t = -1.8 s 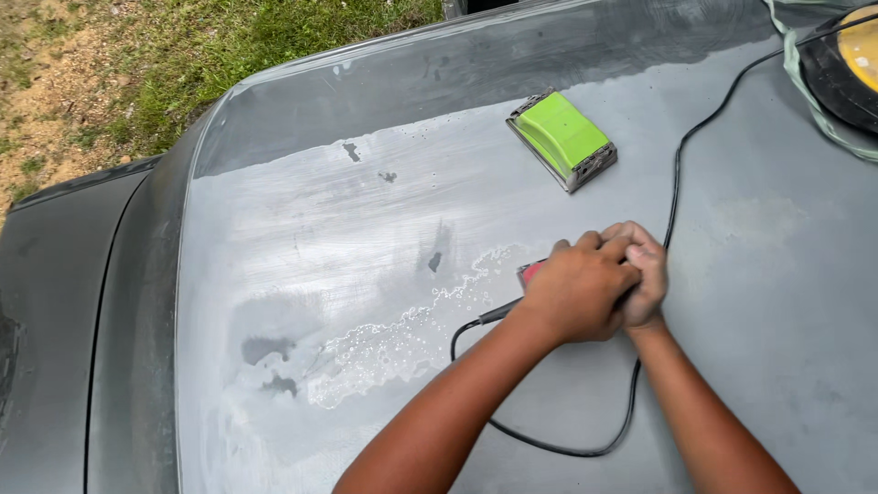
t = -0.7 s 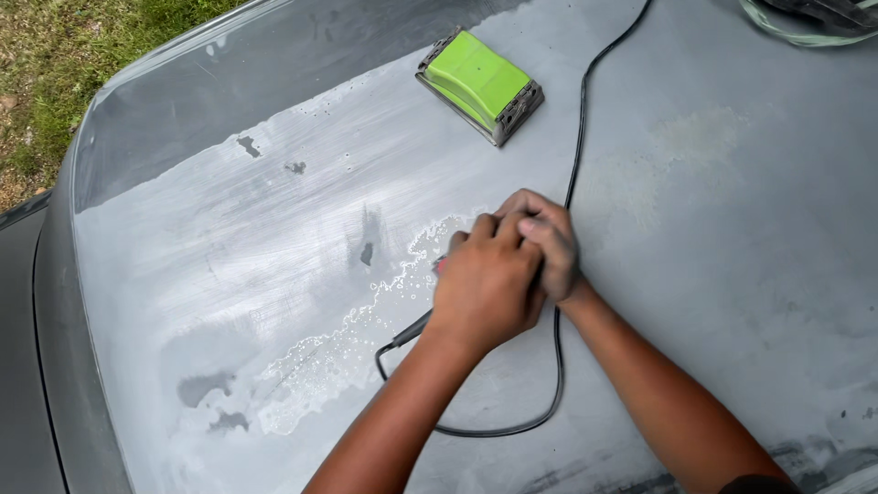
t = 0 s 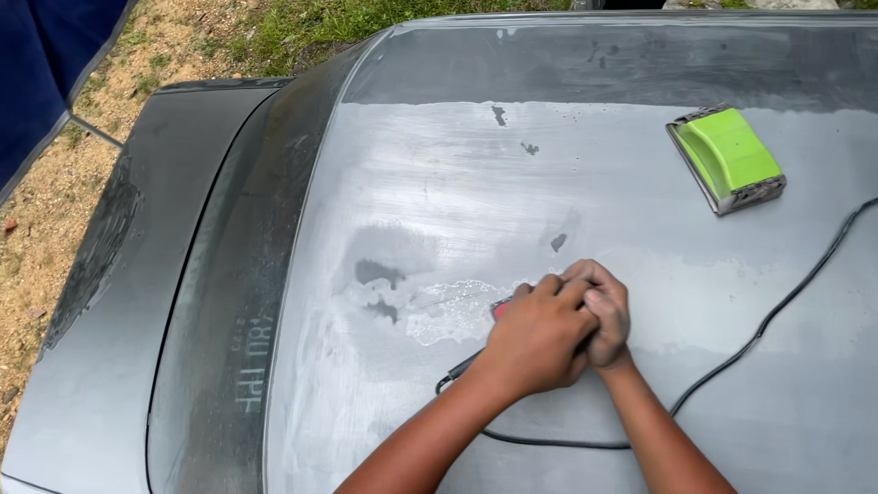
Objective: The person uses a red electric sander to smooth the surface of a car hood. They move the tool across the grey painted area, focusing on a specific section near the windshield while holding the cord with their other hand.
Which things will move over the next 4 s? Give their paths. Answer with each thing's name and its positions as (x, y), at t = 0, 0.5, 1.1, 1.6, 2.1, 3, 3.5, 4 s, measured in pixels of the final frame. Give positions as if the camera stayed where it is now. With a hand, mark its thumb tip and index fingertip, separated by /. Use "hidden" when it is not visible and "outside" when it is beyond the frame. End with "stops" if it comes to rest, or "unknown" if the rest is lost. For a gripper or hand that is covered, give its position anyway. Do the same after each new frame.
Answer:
red corded electric sander: (549, 321) (415, 306) (709, 330) (410, 319) (533, 316) (399, 303) (473, 282) (736, 324)
left hand: (579, 351)/(585, 321) (442, 311)/(438, 275) (773, 347)/(785, 329) (432, 335)/(436, 308) (559, 343)/(567, 313) (416, 315)/(415, 282) (488, 297)/(490, 267) (805, 355)/(817, 335)
right hand: (591, 292)/(571, 289) (411, 267)/(417, 276) (789, 315)/(766, 319) (428, 276)/(424, 282) (574, 288)/(556, 281) (398, 256)/(396, 268) (486, 236)/(478, 251) (835, 306)/(810, 321)

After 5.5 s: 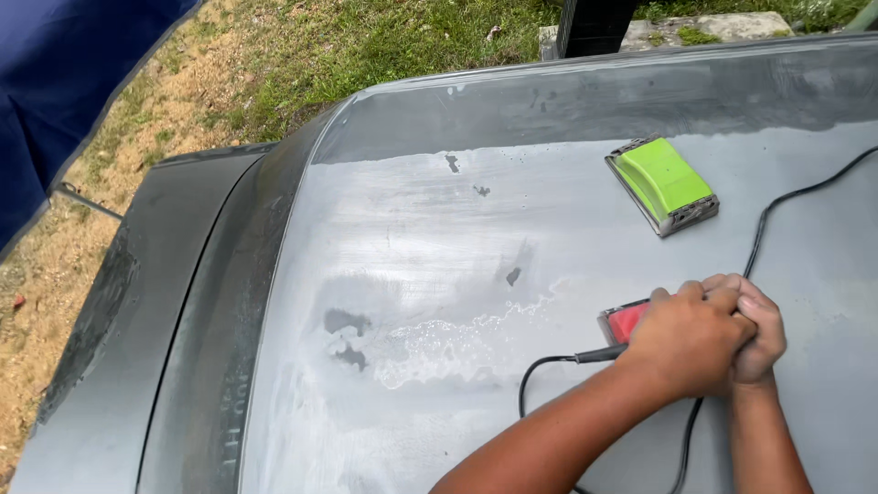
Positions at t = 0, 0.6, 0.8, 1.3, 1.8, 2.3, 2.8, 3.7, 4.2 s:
red corded electric sander: (675, 329) (411, 349) (355, 350) (599, 327) (510, 324) (411, 344) (674, 331) (379, 379) (659, 355)
left hand: (732, 354)/(737, 332) (430, 359)/(423, 329) (378, 354)/(373, 338) (630, 348)/(641, 322) (542, 336)/(543, 311) (433, 353)/(434, 330) (749, 342)/(750, 310) (405, 392)/(399, 369) (722, 357)/(723, 337)
right hand: (744, 301)/(708, 303) (401, 312)/(401, 320) (350, 305)/(359, 320) (646, 288)/(619, 290) (538, 284)/(525, 293) (424, 302)/(426, 315) (747, 299)/(726, 307) (395, 335)/(401, 347) (727, 321)/(712, 332)

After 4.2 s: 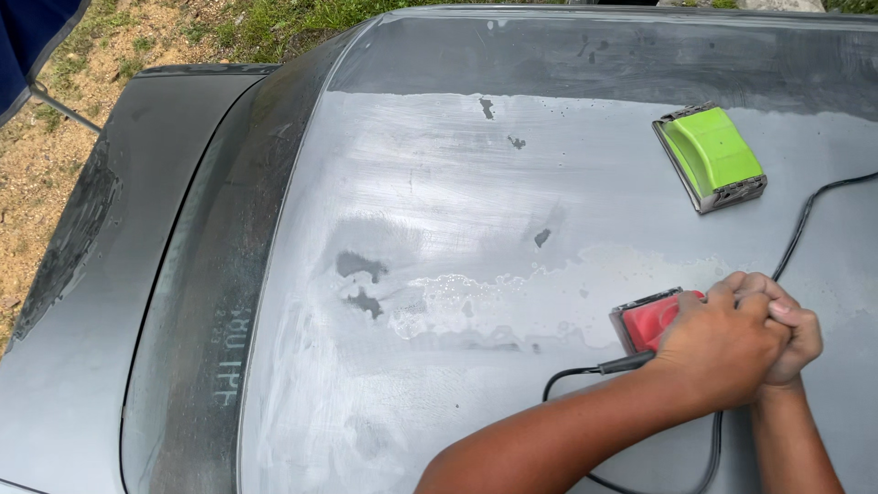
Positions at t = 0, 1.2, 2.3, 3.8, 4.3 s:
red corded electric sander: (691, 335) (562, 309) (393, 325) (356, 340) (537, 317)
left hand: (759, 343)/(762, 324) (589, 331)/(597, 299) (420, 344)/(414, 324) (389, 349)/(380, 336) (566, 338)/(568, 313)
right hand: (777, 309)/(754, 318) (599, 277)/(579, 276) (410, 282)/(414, 297) (370, 296)/(374, 307) (571, 287)/(566, 295)

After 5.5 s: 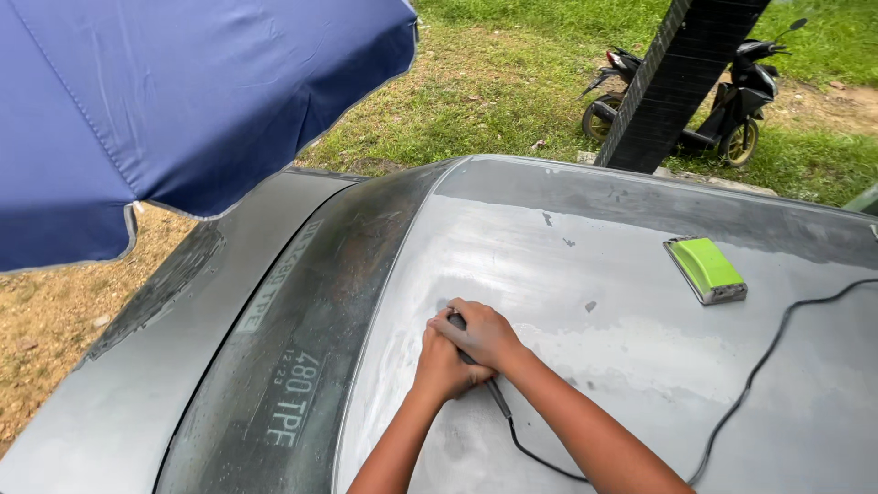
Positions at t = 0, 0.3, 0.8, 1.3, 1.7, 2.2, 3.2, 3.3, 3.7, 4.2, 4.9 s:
red corded electric sander: (464, 351) (550, 365) (664, 373) (524, 342) (566, 353) (689, 374) (646, 356) (682, 368) (628, 343) (472, 341) (631, 356)
left hand: (502, 374)/(467, 315) (572, 419)/(538, 315) (744, 346)/(712, 363) (534, 292)/(542, 307) (587, 305)/(583, 311) (719, 324)/(705, 355) (674, 314)/(661, 323) (720, 324)/(706, 334) (639, 301)/(633, 319) (462, 295)/(475, 303) (644, 307)/(637, 332)
right hand: (433, 323)/(444, 317) (521, 344)/(538, 315) (676, 406)/(664, 367) (495, 361)/(513, 325) (553, 374)/(559, 339) (669, 382)/(681, 358) (620, 372)/(642, 344) (658, 386)/(684, 361) (596, 356)/(619, 332) (463, 357)/(468, 335) (602, 370)/(614, 333)

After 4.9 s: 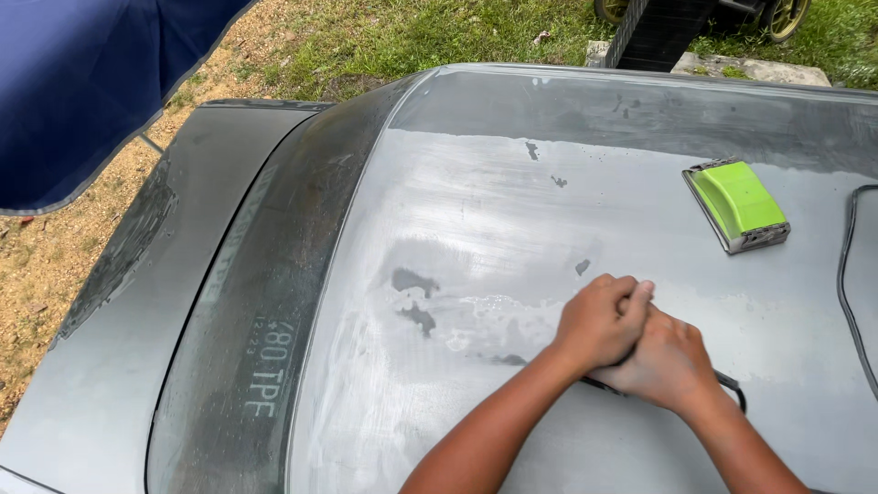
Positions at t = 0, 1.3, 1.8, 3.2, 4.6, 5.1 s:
red corded electric sander: (626, 349) (411, 335) (590, 343) (452, 315) (458, 322) (471, 323)
left hand: (646, 287)/(635, 317) (392, 276)/(417, 279) (606, 284)/(602, 301) (450, 250)/(463, 270) (471, 266)/(471, 277) (481, 269)/(481, 283)
right hand: (587, 365)/(607, 312) (391, 362)/(400, 328) (556, 374)/(571, 331) (422, 337)/(440, 295) (428, 340)/(437, 307) (441, 335)/(452, 304)

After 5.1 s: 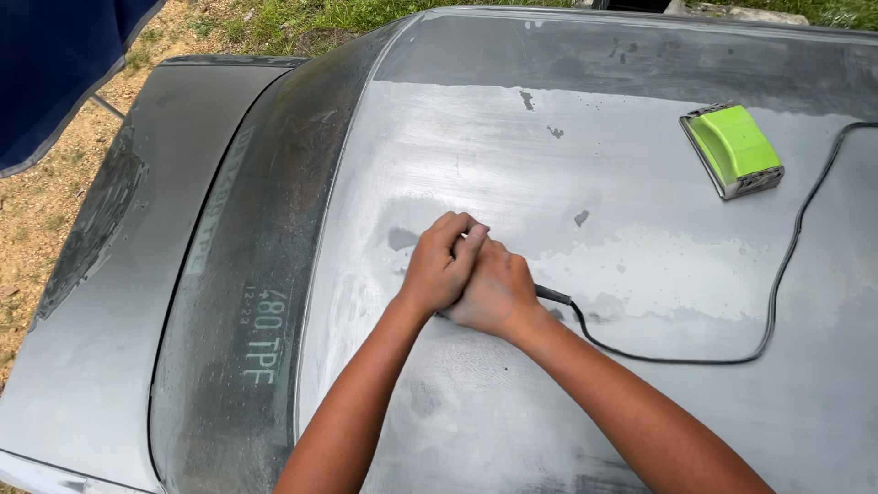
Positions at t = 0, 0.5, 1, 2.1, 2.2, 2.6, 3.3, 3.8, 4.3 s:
red corded electric sander: (472, 283) (523, 275) (425, 263) (542, 247) (493, 240) (485, 222) (624, 251) (464, 249) (737, 287)
left hand: (481, 227)/(481, 242) (543, 216)/(536, 231) (404, 212)/(425, 218) (545, 179)/(551, 201) (486, 168)/(505, 186) (488, 155)/(490, 177) (666, 197)/(651, 207) (462, 192)/(470, 206) (799, 243)/(770, 244)
right hand: (442, 296)/(451, 264) (488, 294)/(499, 256) (409, 282)/(412, 262) (504, 269)/(524, 225) (457, 261)/(474, 216) (456, 240)/(467, 201) (588, 266)/(619, 225) (436, 273)/(447, 234) (700, 297)/(710, 257)

